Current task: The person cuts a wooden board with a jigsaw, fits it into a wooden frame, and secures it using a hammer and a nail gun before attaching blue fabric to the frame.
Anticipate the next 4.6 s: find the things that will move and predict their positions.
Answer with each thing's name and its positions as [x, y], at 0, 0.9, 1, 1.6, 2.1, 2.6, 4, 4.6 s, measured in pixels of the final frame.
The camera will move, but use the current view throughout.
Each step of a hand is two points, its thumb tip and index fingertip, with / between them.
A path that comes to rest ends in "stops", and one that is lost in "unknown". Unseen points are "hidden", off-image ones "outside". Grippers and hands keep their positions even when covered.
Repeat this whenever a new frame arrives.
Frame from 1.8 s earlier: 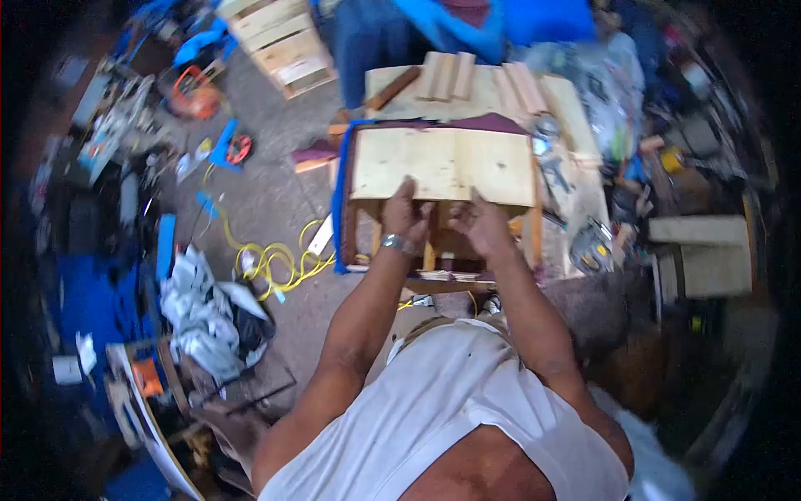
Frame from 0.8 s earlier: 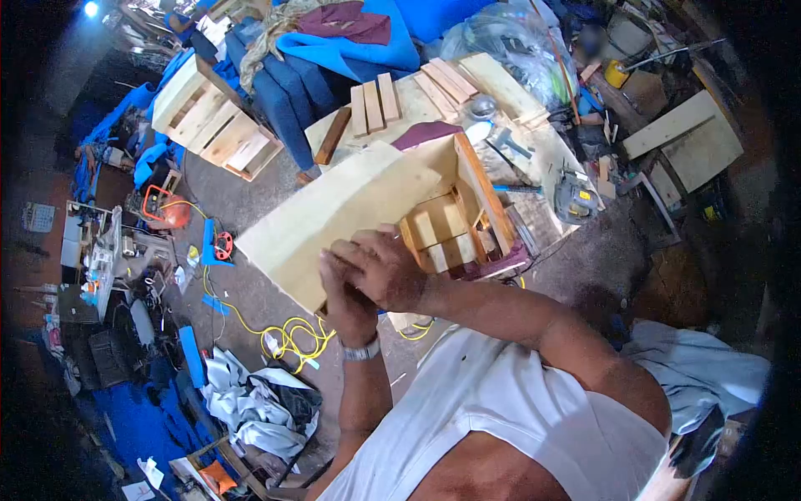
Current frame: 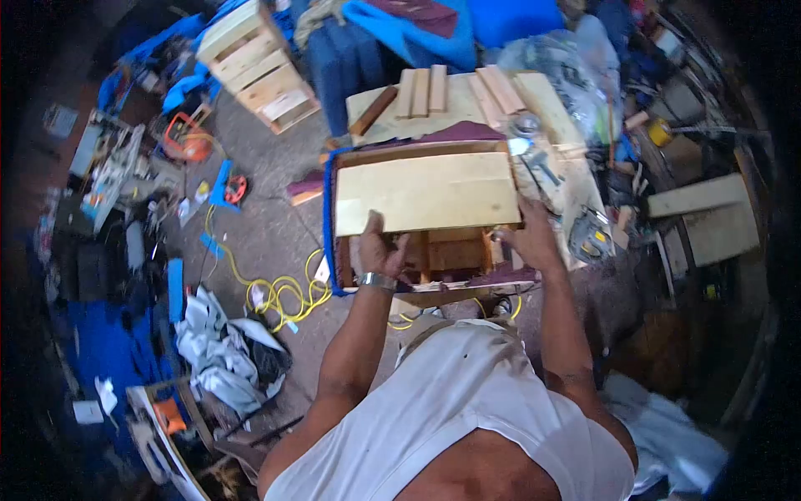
pale wooden board: [425, 192] [417, 183] [418, 183] [442, 179] [448, 172] [440, 178] [430, 177] [426, 179]
blue-handled hammer: [544, 209] [544, 209] [544, 209] [544, 209] [530, 205] [522, 212] [526, 164] [533, 167]
left hand: [373, 211]/[386, 207] [372, 199]/[385, 194] [370, 200]/[382, 194] [425, 193]/[436, 191] [434, 186]/[437, 184] [426, 192]/[427, 190] stops
right hand: [505, 229]/[515, 195] [500, 214]/[513, 184] [494, 216]/[511, 185] [520, 211]/[532, 191] [547, 223]/[548, 208] [540, 222]/[542, 217] [543, 191]/[550, 191] [545, 198]/[552, 191]

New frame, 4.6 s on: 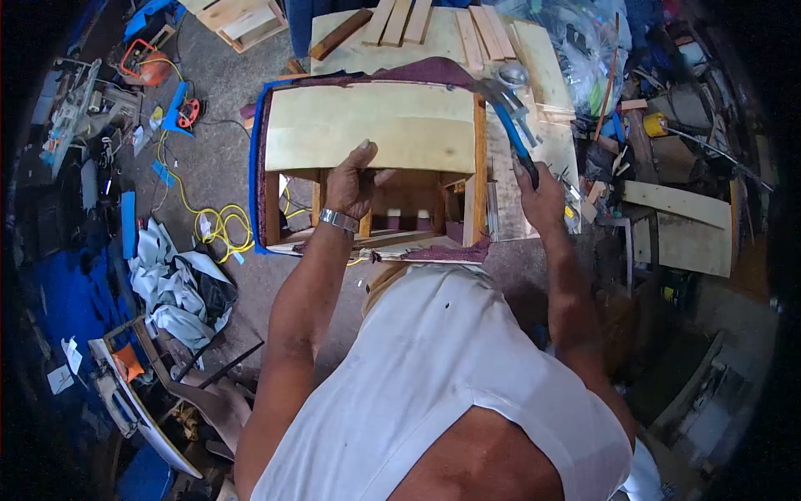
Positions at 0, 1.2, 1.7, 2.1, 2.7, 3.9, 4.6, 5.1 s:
pale wooden board: [370, 127] [324, 136] [348, 118] [353, 117] [343, 121] [367, 125] [374, 126] [417, 122]
blue-handled hammer: [511, 132] [274, 140] [271, 172] [302, 184] [283, 188] [489, 204] [564, 184] [523, 194]
left hand: [367, 144]/[374, 143] [361, 146]/[369, 145] [359, 153]/[372, 156] [366, 139]/[370, 153] [370, 143]/[384, 145] [369, 137]/[380, 138] [358, 141]/[369, 144] [472, 165]/[469, 175]
right hand: [516, 173]/[527, 165] [316, 146]/[351, 130] [321, 173]/[350, 149] [364, 188]/[379, 153] [337, 185]/[347, 155] [534, 227]/[564, 204] [572, 226]/[582, 220] [523, 220]/[528, 215]

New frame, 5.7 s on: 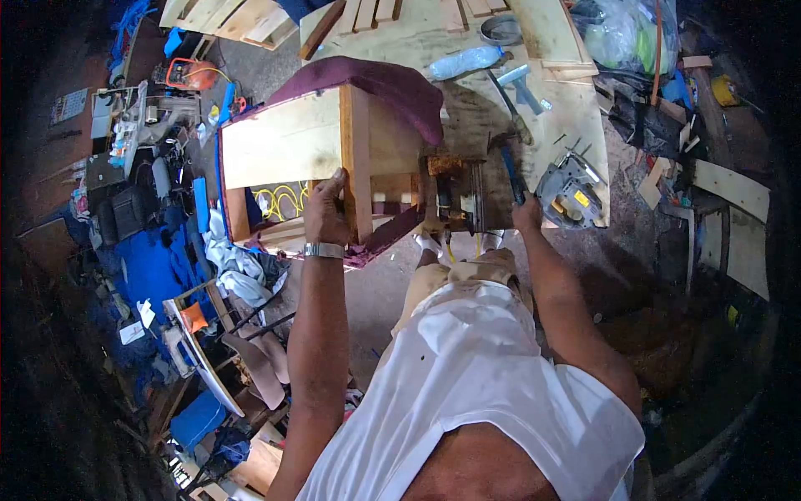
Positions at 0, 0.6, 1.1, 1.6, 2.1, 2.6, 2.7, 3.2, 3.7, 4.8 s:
yellow nail gun: [454, 190] [447, 185] [449, 184] [435, 201] [419, 196] [414, 196] [415, 196] [415, 184] [414, 182] [414, 168]
left hand: [341, 170]/[342, 182] [316, 173]/[325, 184] [248, 201]/[261, 197] [253, 180]/[261, 175] stops
right hand: [516, 203]/[524, 193] [446, 191]/[457, 178] [443, 196]/[450, 189] [463, 207]/[438, 224] [445, 196]/[435, 236] [436, 194]/[430, 230] [436, 192]/[429, 228] [441, 179]/[429, 215] [434, 176]/[420, 201] [437, 160]/[429, 199]

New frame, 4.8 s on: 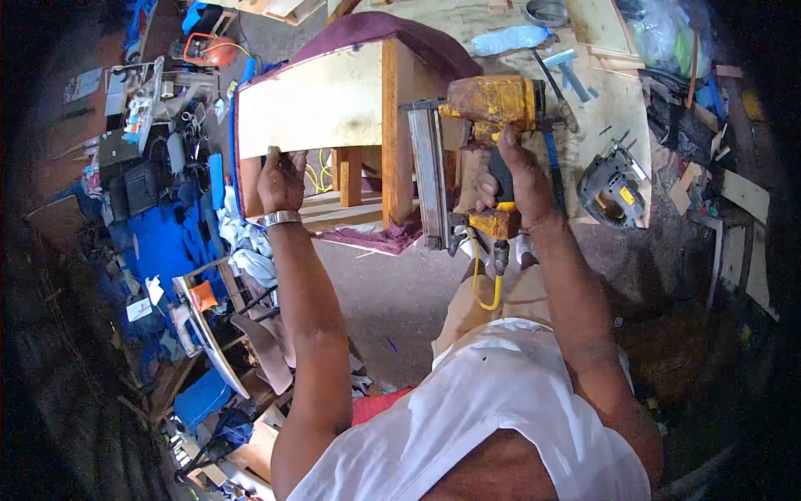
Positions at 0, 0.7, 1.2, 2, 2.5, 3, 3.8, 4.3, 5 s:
pale wooden board: [312, 104] [312, 105] [313, 104] [312, 104] [311, 104] [309, 105] [273, 132] [256, 143] [264, 149]
wooden frame with maroon fabric: [350, 144] [350, 144] [350, 144] [350, 144] [350, 144] [350, 144] [331, 163] [320, 160] [322, 161]
yellow nail gun: [481, 134] [479, 124] [478, 112] [480, 101] [480, 89] [490, 93] [607, 201] [593, 237] [463, 303]
blue fabric piece: [233, 150] [233, 150] [233, 150] [233, 150] [233, 150] [233, 150] [207, 179] [222, 167] [234, 182]
left hand: [271, 148]/[282, 142] [271, 146]/[284, 140] [271, 147]/[282, 141] [269, 146]/[281, 140] [270, 147]/[283, 141] [273, 145]/[287, 142] [290, 161]/[306, 173] [225, 207]/[228, 199] [246, 208]/[246, 196]
right hand: [508, 128]/[491, 175] [503, 117]/[483, 148] [503, 105]/[481, 130] [505, 93]/[481, 118] [504, 79]/[487, 110] [513, 81]/[492, 103] [603, 210]/[590, 216] [585, 239]/[580, 243] [451, 325]/[472, 304]

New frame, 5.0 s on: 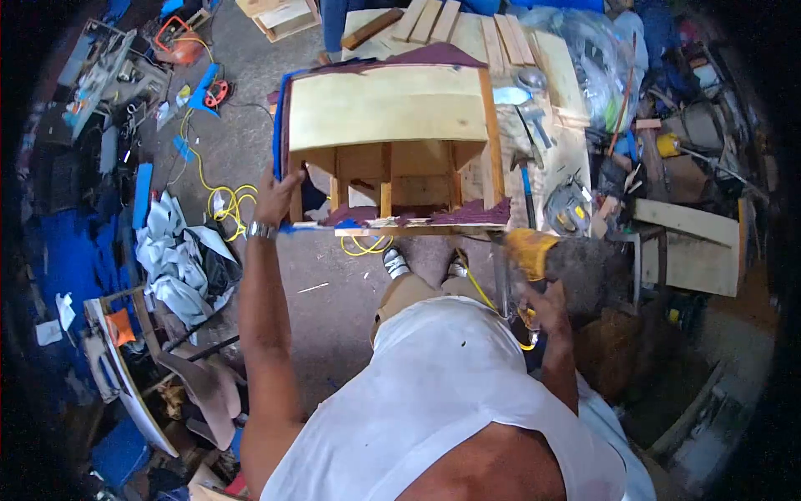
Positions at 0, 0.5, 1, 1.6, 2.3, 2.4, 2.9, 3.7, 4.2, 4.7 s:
pale wooden board: [388, 106] [407, 104] [390, 123] stops
wooden frame with maroon fabric: [390, 148] [409, 134] [427, 141] stops
yellow nail gun: [528, 269] [550, 182] [552, 273] [465, 377] [420, 365] [400, 361] [349, 330] [359, 289] [358, 278] [354, 275]
blue fabric piece: [279, 144] [321, 192] [375, 211] [375, 222] [356, 247] [361, 238] [403, 199] [366, 219] [390, 201] [388, 195]
left hand: [305, 172]/[295, 163] [379, 202]/[364, 207] [323, 218]/[353, 213] [336, 203]/[362, 208] [313, 279]/[319, 256] [314, 268]/[314, 251] [366, 143]/[391, 160] [319, 228]/[336, 219] [333, 158]/[370, 153] [331, 139]/[373, 147]
right hand: [524, 288]/[530, 272] [541, 197]/[543, 199] [544, 276]/[546, 286] [450, 377]/[453, 378] [406, 360]/[411, 357] [384, 354]/[395, 352] [329, 323]/[346, 320] [339, 283]/[331, 281] [340, 272]/[331, 268] [337, 271]/[333, 268]

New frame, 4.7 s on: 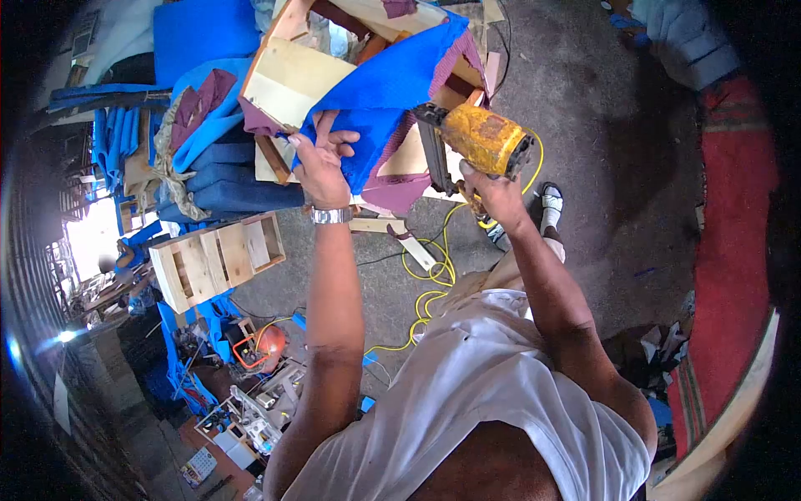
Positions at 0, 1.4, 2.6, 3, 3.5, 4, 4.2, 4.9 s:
wooden frame with maroon fabric: [365, 90] [365, 90] [365, 90] [365, 90] [365, 90] [365, 90] [365, 90] [338, 69]
yellow nail gun: [476, 143] [458, 165] [435, 198] [431, 203] [421, 212] [618, 188] [650, 210] [644, 117]
blue fabric piece: [379, 94] [379, 95] [376, 101] [375, 102] [376, 98] [419, 148] [419, 148] [417, 111]
left hand: [289, 136]/[322, 107] [276, 138]/[315, 103] [275, 139]/[317, 106] [275, 139]/[319, 108] [277, 137]/[313, 109] [481, 290]/[477, 287] [400, 171]/[410, 160] [413, 48]/[399, 74]
right hand: [465, 162]/[466, 172] [443, 191]/[448, 168] [423, 222]/[427, 196] [417, 232]/[421, 200] [417, 236]/[410, 209] [605, 206]/[612, 196] [638, 223]/[640, 215] [640, 128]/[638, 126]

